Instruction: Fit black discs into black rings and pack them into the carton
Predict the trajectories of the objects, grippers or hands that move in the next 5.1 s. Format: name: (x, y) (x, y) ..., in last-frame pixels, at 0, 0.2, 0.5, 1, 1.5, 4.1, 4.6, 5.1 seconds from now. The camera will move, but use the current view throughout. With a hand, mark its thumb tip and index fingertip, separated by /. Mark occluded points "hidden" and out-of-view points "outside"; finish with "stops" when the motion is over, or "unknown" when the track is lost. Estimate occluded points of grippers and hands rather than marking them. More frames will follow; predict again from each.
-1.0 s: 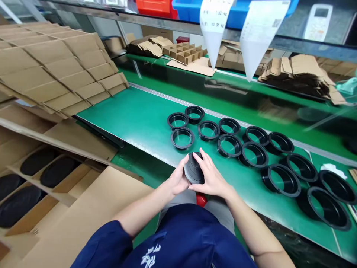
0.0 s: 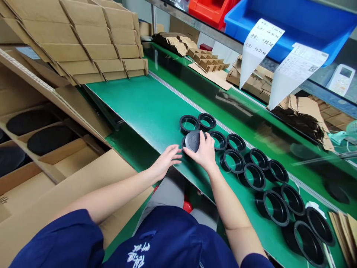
black louvered disc: (192, 141) (190, 148) (191, 147) (194, 150) (182, 181) hidden hidden hidden
black plastic ring: (190, 145) (190, 145) (190, 145) (193, 154) (193, 175) hidden hidden hidden
black louvered disc: (338, 192) (338, 192) (338, 192) (338, 192) (338, 192) (338, 192) (318, 172) (310, 140)
left hand: (179, 148)/(180, 148) (180, 148)/(182, 147) (174, 152)/(176, 153) (186, 153)/(183, 147) (192, 187)/(202, 166) (218, 172)/(222, 175) unknown
right hand: (185, 151)/(200, 133) (182, 154)/(196, 137) (191, 145)/(203, 127) (202, 152)/(204, 148) (195, 172)/(200, 159) (332, 161)/(325, 161) (330, 174)/(324, 174) (307, 148)/(308, 149)

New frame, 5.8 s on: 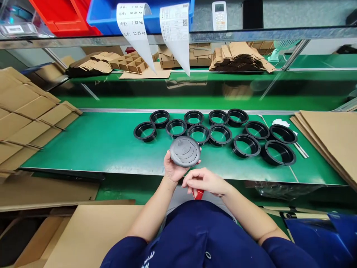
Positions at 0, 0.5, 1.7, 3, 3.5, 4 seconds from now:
black louvered disc: (185, 152) (196, 165) (175, 136) (174, 160) (154, 180) outside
black plastic ring: (176, 128) (176, 128) (176, 128) (179, 161) (164, 179) outside
left hand: (169, 150)/(187, 142) (185, 154)/(198, 156) (164, 143)/(179, 145) (165, 161)/(165, 158) (168, 198)/(159, 170) outside
right hand: (187, 180)/(185, 186) (205, 159)/(198, 158) (173, 151)/(174, 125) (176, 155)/(179, 148) (159, 178)/(158, 165) (174, 180)/(173, 174)

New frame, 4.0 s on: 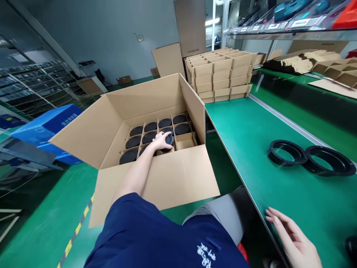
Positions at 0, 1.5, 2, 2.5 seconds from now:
left hand: (173, 148)/(171, 133) outside unknown

